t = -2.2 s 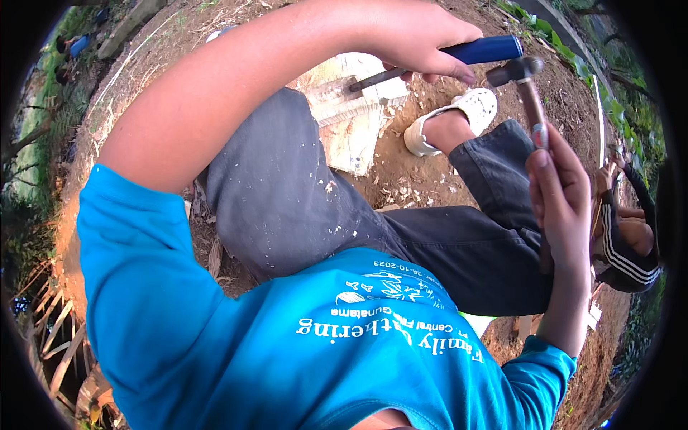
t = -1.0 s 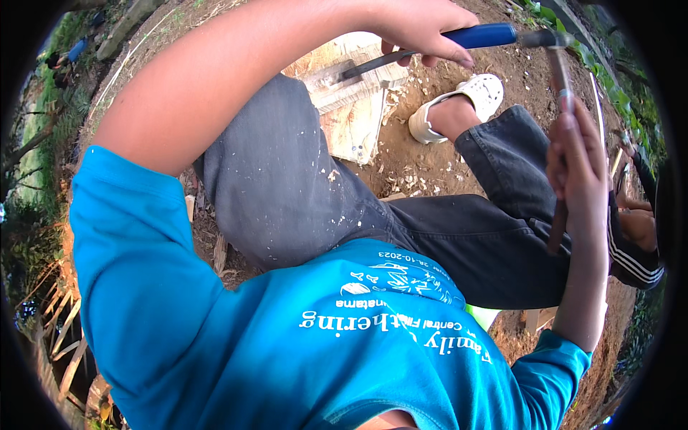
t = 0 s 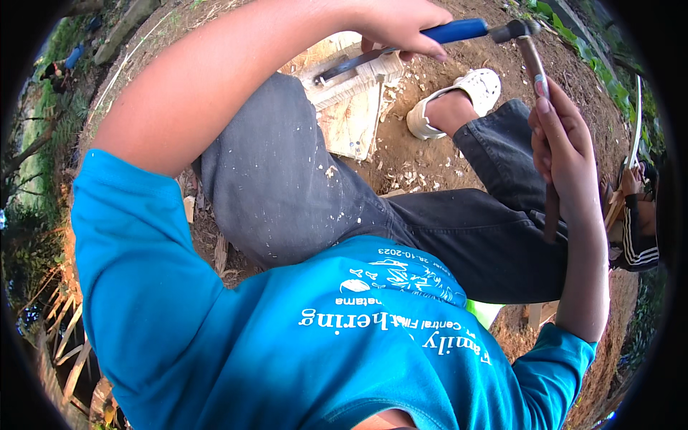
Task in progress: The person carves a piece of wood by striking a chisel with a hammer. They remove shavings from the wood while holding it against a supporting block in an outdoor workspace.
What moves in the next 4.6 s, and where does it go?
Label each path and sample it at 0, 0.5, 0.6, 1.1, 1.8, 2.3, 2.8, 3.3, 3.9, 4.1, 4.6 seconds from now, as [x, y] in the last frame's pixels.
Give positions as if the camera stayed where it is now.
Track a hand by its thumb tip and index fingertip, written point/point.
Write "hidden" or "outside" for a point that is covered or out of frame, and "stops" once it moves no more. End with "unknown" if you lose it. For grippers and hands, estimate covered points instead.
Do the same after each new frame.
blue-handled chisel: [409, 42] [393, 17] [396, 24] [430, 19] [428, 35] [419, 31] [414, 34] [413, 32] [402, 12] [396, 11] [408, 5]
hammer with wooden handle: [543, 99] [589, 87] [598, 91] [612, 88] [587, 86] [564, 78] [562, 75] [563, 73] [572, 70] [567, 69] [588, 66]
left hand: [439, 57]/[429, 41] [453, 4]/outside [456, 8]/outside [464, 32]/[452, 12] [457, 46]/[447, 25] [454, 38]/[442, 24] [443, 44]/[432, 26] [446, 43]/[429, 26] [442, 10]/[434, 1] [438, 8]/[432, 1] [448, 13]/outside
right hand: [542, 98]/[532, 78] [588, 96]/[573, 61] [598, 95]/[584, 61] [608, 92]/[592, 56] [585, 87]/[572, 66] [560, 79]/[546, 62] [564, 70]/[550, 51] [562, 69]/[548, 53] [574, 71]/[559, 46] [569, 72]/[553, 45] [586, 68]/[572, 44]

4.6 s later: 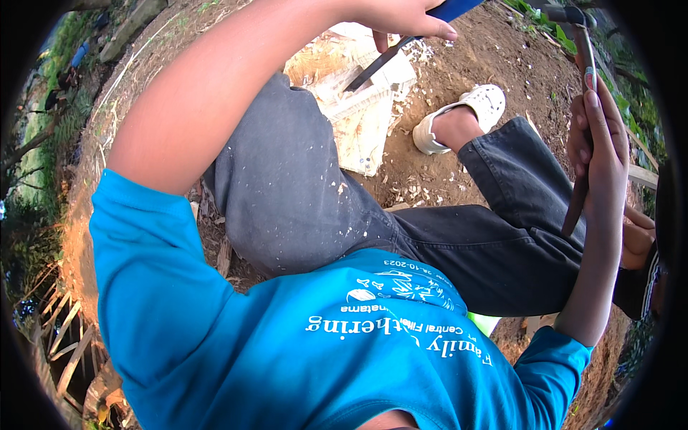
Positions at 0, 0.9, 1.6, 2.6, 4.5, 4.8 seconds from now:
blue-handled chisel: [421, 26] [424, 53] [417, 53] [392, 64] [404, 26] [419, 31]
hammer with wooden handle: [591, 88] [566, 90] [571, 92] [557, 91] [600, 81] [594, 81]
left hand: [461, 36]/[451, 19] [458, 70]/[449, 50] [452, 66]/[446, 46] [429, 79]/[423, 62] [443, 31]/[438, 13] [445, 36]/[438, 20]
right hand: [590, 91]/[576, 65] [561, 98]/[547, 75] [566, 91]/[554, 66] [561, 92]/[547, 66] [597, 87]/[583, 56] [594, 86]/[580, 58]

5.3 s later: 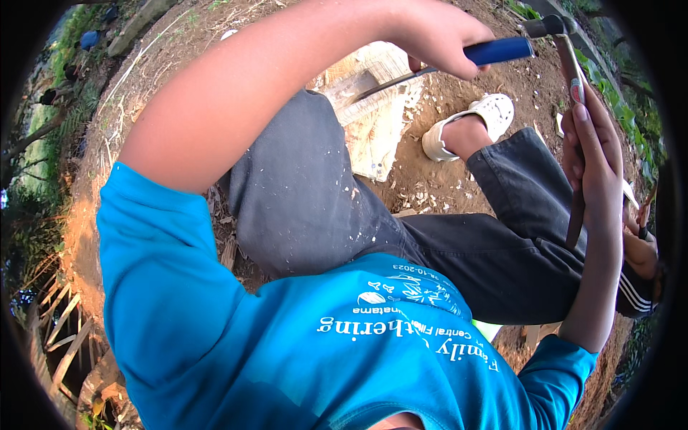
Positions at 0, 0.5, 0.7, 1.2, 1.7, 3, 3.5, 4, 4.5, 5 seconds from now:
blue-handled chisel: [449, 62] [448, 54] [443, 36] [445, 32] [444, 47] [438, 58] [422, 74] [447, 44] [434, 37] [436, 41]
hammer with wooden handle: [578, 99] [601, 102] [607, 104] [615, 101] [570, 102] [567, 97] [553, 101] [588, 94] [598, 90] [591, 91]
left hand: [473, 69]/[476, 53] [475, 72]/[476, 48] [466, 50]/[456, 23] [473, 48]/[467, 18] [467, 58]/[470, 29] [455, 69]/[450, 51] [449, 82]/[451, 65] [464, 57]/[465, 34] [464, 47]/[468, 27] [466, 55]/[458, 26]
right hand: [578, 104]/[568, 79] [602, 107]/[589, 83] [606, 108]/[598, 82] [611, 110]/[605, 78] [572, 108]/[566, 87] [567, 96]/[558, 80] [554, 102]/[541, 86] [591, 97]/[576, 79] [598, 99]/[589, 73] [593, 98]/[583, 72]

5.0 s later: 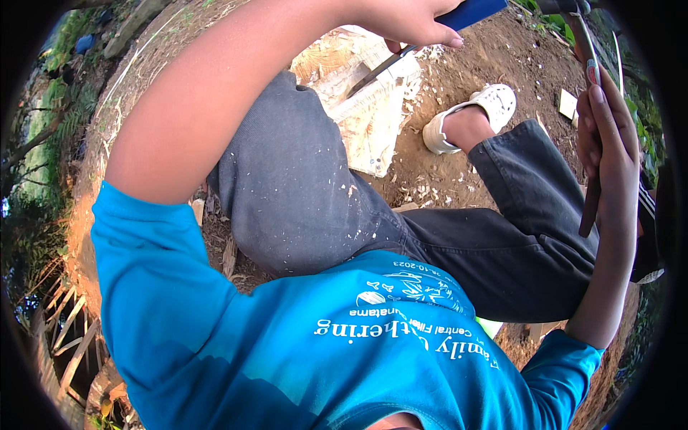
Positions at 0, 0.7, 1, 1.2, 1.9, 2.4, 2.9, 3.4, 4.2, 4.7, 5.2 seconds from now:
blue-handled chisel: [430, 31] [431, 38] [430, 40] [431, 42] [433, 30] [430, 33] [431, 38] [424, 42] [422, 42] [418, 47] [418, 51]
hammer with wooden handle: [595, 82] [593, 72] [571, 78] [583, 77] [597, 73] [596, 74] [571, 72] [550, 82] [561, 76] [544, 83] [573, 125]
left hand: [462, 45]/[452, 15] [456, 48]/[445, 18] [459, 54]/[450, 24] [454, 59]/[456, 33] [457, 44]/[447, 10] [456, 50]/[451, 14] [447, 52]/[451, 24] [443, 56]/[446, 28] [441, 56]/[439, 31] [439, 64]/[436, 37] [435, 71]/[449, 41]
right hand: [597, 89]/[585, 62] [594, 79]/[580, 49] [572, 88]/[568, 69] [570, 83]/[561, 66] [595, 78]/[578, 52] [594, 80]/[575, 53] [569, 79]/[554, 62] [551, 85]/[539, 69] [560, 84]/[550, 57] [548, 83]/[533, 69] [562, 73]/[545, 79]

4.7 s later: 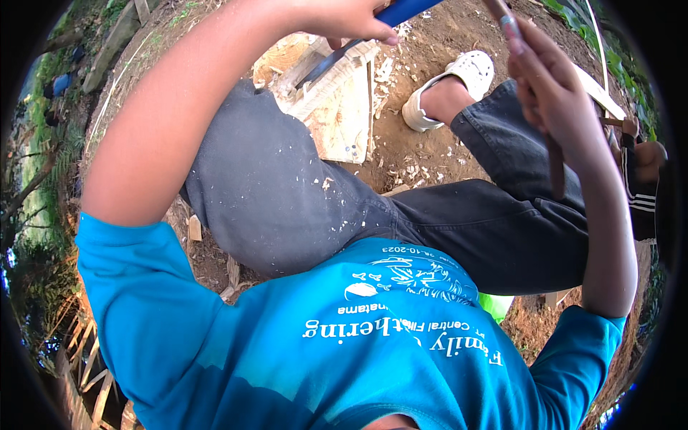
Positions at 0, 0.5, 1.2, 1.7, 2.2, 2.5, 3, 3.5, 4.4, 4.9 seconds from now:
blue-handled chisel: [372, 25] [372, 28] [488, 54] [598, 109] [534, 84] [519, 86] [502, 89] [499, 85] [525, 95] [518, 90]
hammer with wooden handle: [513, 37] [552, 76] [587, 171] [627, 186] [589, 157] [585, 156] [577, 157] [574, 153] [583, 162] [583, 159]
small carved wood piece: [314, 82] [314, 82] [314, 82] [314, 82] [322, 85] [320, 84] [333, 93] [344, 94] stops
left hand: [397, 37]/[390, 10] [392, 44]/[404, 12] [500, 63]/[511, 0] [304, 85]/[311, 69] [296, 90]/[299, 84] [288, 94]/[295, 92] [294, 96]/[301, 91] [307, 102]/[310, 89] [258, 47]/[262, 30] [316, 74]/[345, 66]
right hand: [516, 35]/[499, 24] [529, 20]/[512, 31] [595, 53]/outside unknown

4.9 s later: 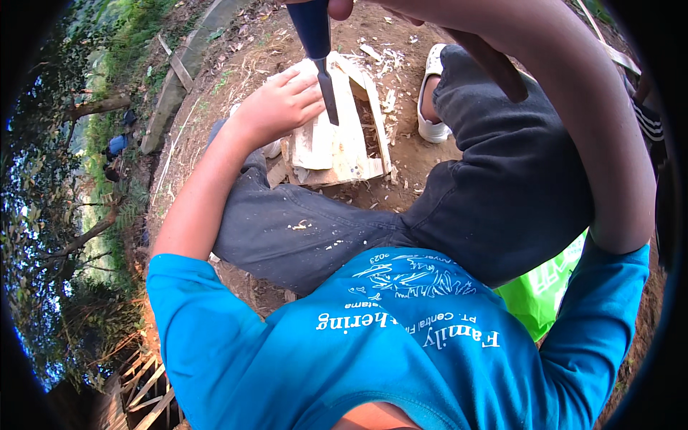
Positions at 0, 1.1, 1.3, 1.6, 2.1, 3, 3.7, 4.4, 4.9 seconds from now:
blue-handled chisel: [317, 48] [311, 58] [314, 58] [313, 59] [331, 50] [333, 55] stops
hammer with wooden handle: [484, 56] [427, 37] [431, 41] [438, 45] [469, 48] [465, 46] [429, 23] [389, 14] [385, 18]
small carved wood piece: [314, 125] [321, 144] [288, 100] [285, 132] [291, 122] [307, 126] [303, 137] [305, 138] [311, 144]
left hand: [300, 116]/[322, 102] [333, 152]/[319, 118] [307, 108]/[281, 72] [332, 135]/[320, 92] [314, 126]/[316, 84] [296, 123]/[300, 97] [296, 124]/[309, 110] [313, 120]/[319, 102] [324, 129]/[327, 104]
right hand: outside [300, 3]/outside [305, 2]/outside [302, 4]/outside outside outside outside [324, 8]/outside [318, 14]/outside

